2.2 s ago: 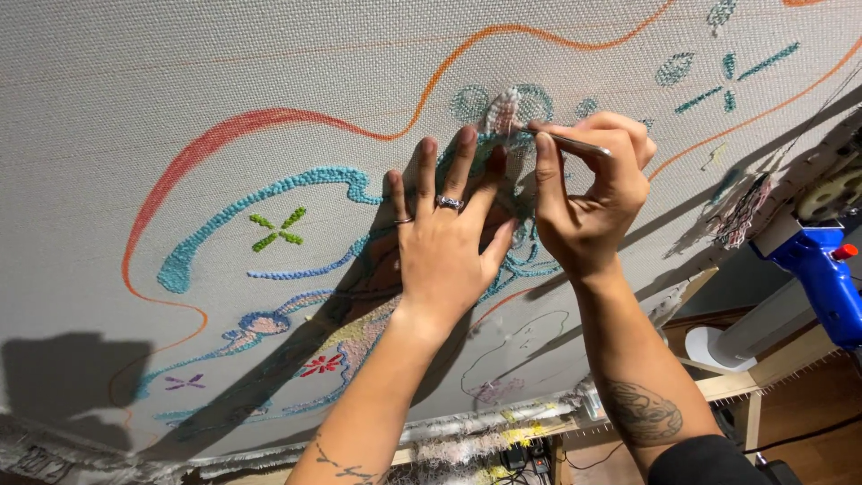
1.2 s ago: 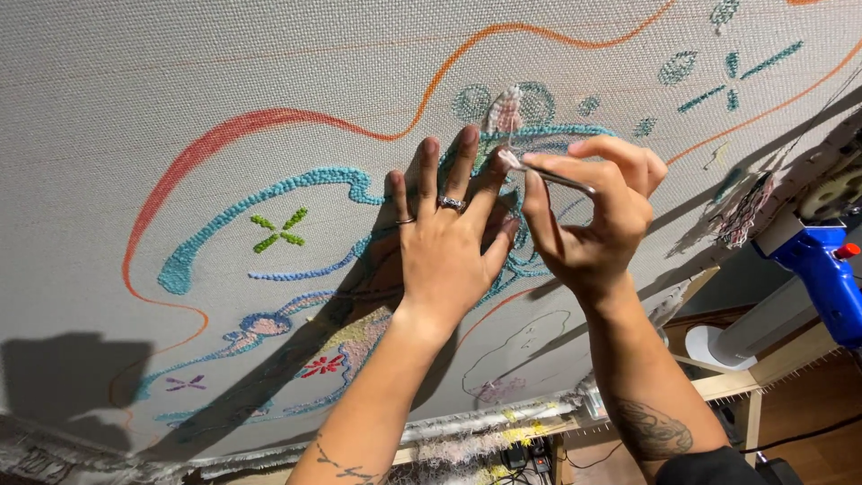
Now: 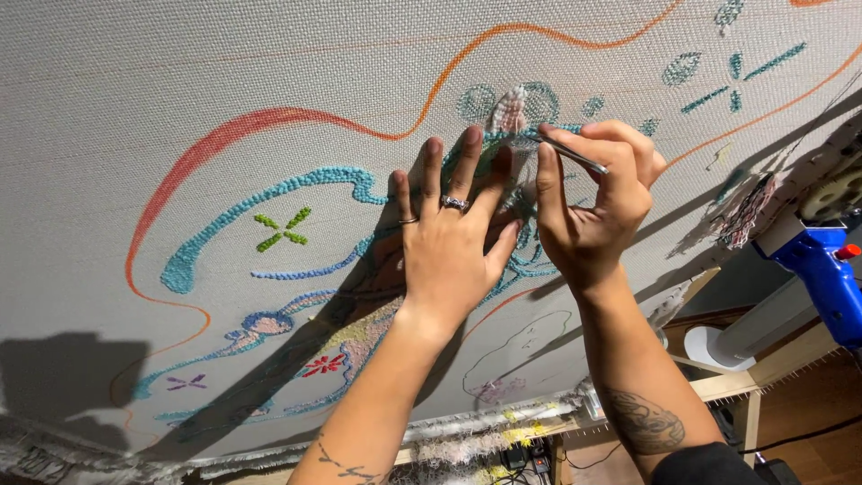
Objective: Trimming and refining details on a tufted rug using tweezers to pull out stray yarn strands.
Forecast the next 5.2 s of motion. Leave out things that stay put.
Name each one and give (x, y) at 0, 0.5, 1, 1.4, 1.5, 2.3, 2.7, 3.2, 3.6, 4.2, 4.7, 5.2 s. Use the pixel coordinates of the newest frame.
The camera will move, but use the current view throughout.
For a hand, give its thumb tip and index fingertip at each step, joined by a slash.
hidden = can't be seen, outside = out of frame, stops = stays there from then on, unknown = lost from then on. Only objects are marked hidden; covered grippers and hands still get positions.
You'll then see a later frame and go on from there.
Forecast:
metal tweezers: (568, 152) (565, 152) (572, 166) (570, 149) (561, 144) (559, 154) (560, 158) (596, 170) (549, 153) (559, 153) (571, 174) (561, 175)
right hand: (541, 148)/(552, 133) (540, 149)/(553, 136) (539, 161)/(552, 155) (543, 146)/(552, 132) (538, 143)/(545, 129) (537, 143)/(542, 137) (535, 152)/(548, 138) (569, 155)/(578, 141) (526, 148)/(540, 143) (534, 145)/(547, 134) (545, 165)/(553, 152) (533, 162)/(546, 154)

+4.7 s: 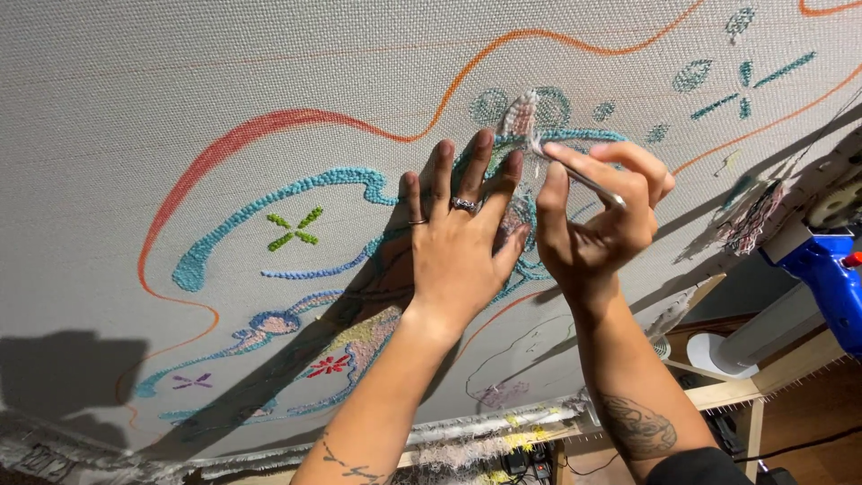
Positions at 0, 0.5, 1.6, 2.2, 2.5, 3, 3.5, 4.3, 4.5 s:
metal tweezers: (582, 176) (573, 177) (585, 185) (618, 167) (627, 157) (635, 155) (585, 155) (621, 171) (622, 168)
left hand: (527, 229)/(517, 155) (525, 231)/(518, 155) (524, 228)/(515, 159) (536, 208)/(521, 210) (557, 188)/(525, 175) (531, 136)/(527, 126) (538, 201)/(512, 198) (545, 143)/(543, 122) (535, 126)/(530, 133)
right hand: (556, 168)/(565, 155) (545, 164)/(558, 157) (551, 179)/(566, 170) (588, 177)/(609, 160) (594, 164)/(618, 148) (602, 161)/(630, 146) (553, 149)/(573, 141) (588, 160)/(602, 151) (589, 154)/(607, 148)

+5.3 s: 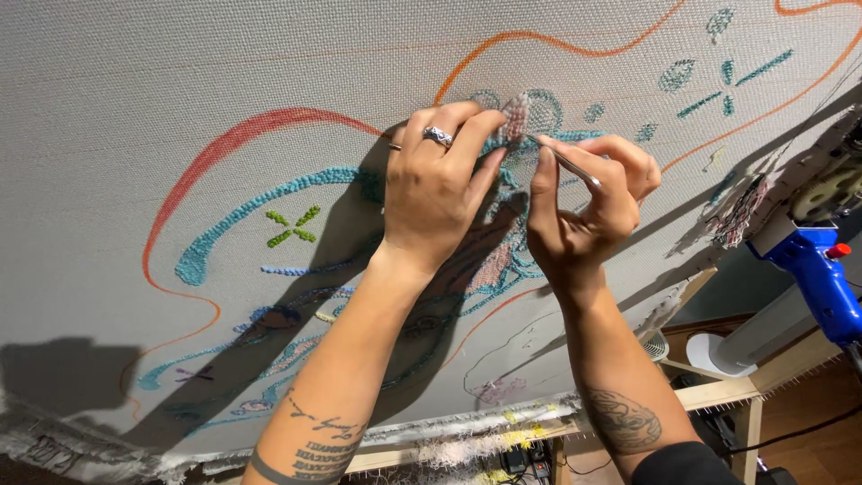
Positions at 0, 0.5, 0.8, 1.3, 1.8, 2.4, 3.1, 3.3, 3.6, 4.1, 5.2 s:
metal tweezers: (564, 160) (554, 151) (554, 176) (543, 151) (546, 153) (576, 158) (585, 132) (606, 134) (572, 145) (575, 135) (583, 143)
left hand: (502, 148)/(500, 118) (498, 149)/(499, 117) (501, 145)/(500, 114) (496, 149)/(499, 117) (487, 151)/(491, 108) (494, 154)/(493, 109) (490, 152)/(494, 111) (488, 155)/(492, 109) stops
right hand: (543, 143)/(553, 143) (531, 139)/(544, 138) (528, 162)/(538, 160) (526, 139)/(535, 140) (523, 154)/(535, 142) (544, 155)/(552, 139) (557, 144)/(578, 132) (583, 144)/(605, 132) (542, 152)/(555, 137) (547, 143)/(569, 131) (552, 150)/(575, 137)

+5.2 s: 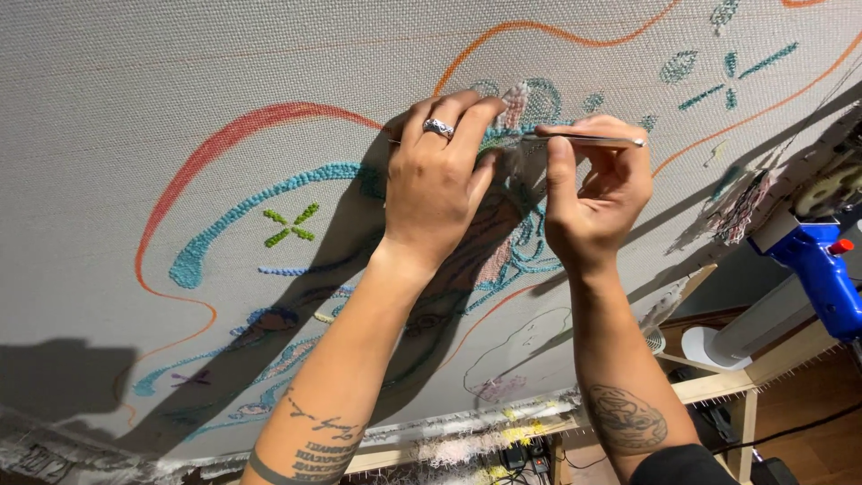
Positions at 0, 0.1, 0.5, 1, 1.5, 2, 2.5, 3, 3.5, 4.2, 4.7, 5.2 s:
metal tweezers: (589, 137) (573, 139) (571, 129) (569, 134) (587, 137) (603, 140) (625, 140) (637, 144) (556, 151) (602, 135) (556, 140) (569, 144)
left hand: (488, 155)/(496, 101) (484, 159)/(496, 103) (481, 158)/(495, 102) (483, 160)/(494, 103) (494, 155)/(497, 101) (492, 162)/(495, 104) (526, 179)/(511, 150) (551, 178)/(544, 171) (506, 173)/(504, 149) (500, 165)/(493, 129) stops
right hand: (556, 145)/(580, 131) (541, 143)/(559, 125) (542, 135)/(560, 126) (540, 135)/(558, 127) (555, 143)/(579, 129) (572, 144)/(597, 131) (601, 149)/(622, 128) (610, 145)/(624, 138) (526, 138)/(543, 135) (567, 136)/(585, 132) (531, 129)/(544, 127) (538, 144)/(551, 127)

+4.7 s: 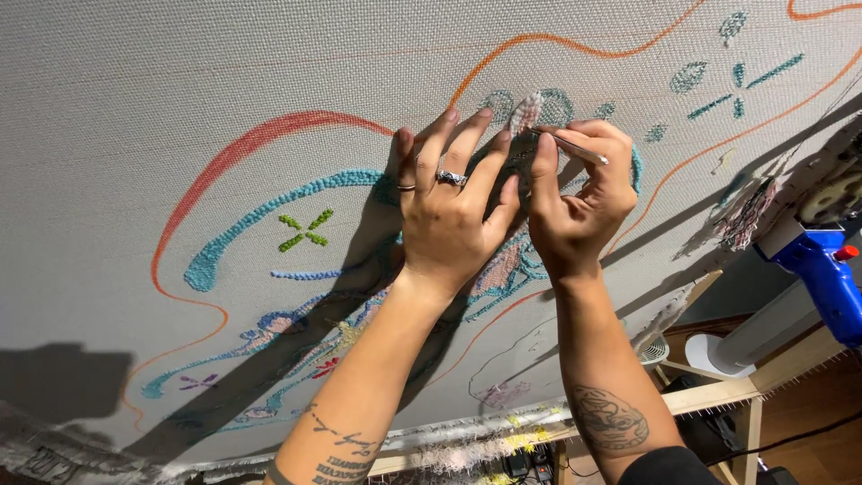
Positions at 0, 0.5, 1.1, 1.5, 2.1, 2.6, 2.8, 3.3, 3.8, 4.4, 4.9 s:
metal tweezers: (570, 145) (582, 150) (604, 165) (564, 150) (565, 170) (600, 166) (565, 163) (616, 171) (629, 167) (579, 152) (626, 167)
left hand: (514, 172)/(508, 135) (518, 174)/(509, 135) (515, 176)/(509, 136) (515, 177)/(509, 137) (516, 178)/(511, 136) (511, 177)/(506, 136) (515, 178)/(509, 135) (522, 170)/(513, 141) (551, 134)/(538, 135) (541, 150)/(524, 130) (542, 122)/(540, 115)
right hand: (546, 135)/(558, 133) (551, 149)/(564, 133) (567, 161)/(588, 152) (538, 136)/(551, 134) (537, 148)/(552, 152) (575, 140)/(588, 145) (536, 139)/(553, 145) (580, 148)/(601, 153) (595, 143)/(615, 153) (551, 133)/(566, 141) (593, 159)/(611, 152)

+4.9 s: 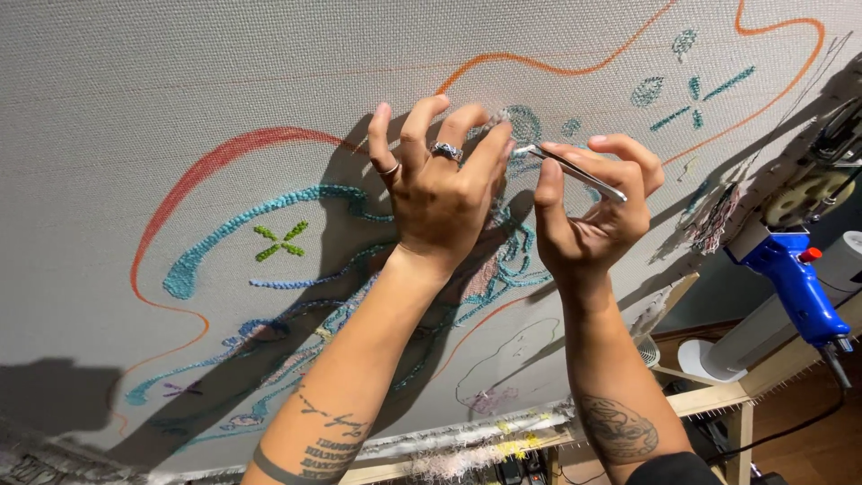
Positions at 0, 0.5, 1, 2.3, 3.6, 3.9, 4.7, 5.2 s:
metal tweezers: (579, 174) (540, 160) (560, 200) (553, 172) (540, 149) (552, 161) (556, 174) (542, 169)
left hand: (503, 132)/(501, 124) (486, 146)/(473, 125) (485, 137)/(477, 118) (506, 159)/(494, 126) (487, 146)/(482, 116) (485, 150)/(482, 114) (487, 147)/(480, 113) (480, 151)/(479, 112)
right hand: (550, 166)/(564, 159) (513, 155)/(526, 150) (540, 182)/(549, 180) (524, 168)/(529, 158) (509, 145)/(523, 134) (522, 156)/(531, 151) (525, 171)/(535, 156) (515, 161)/(519, 151)

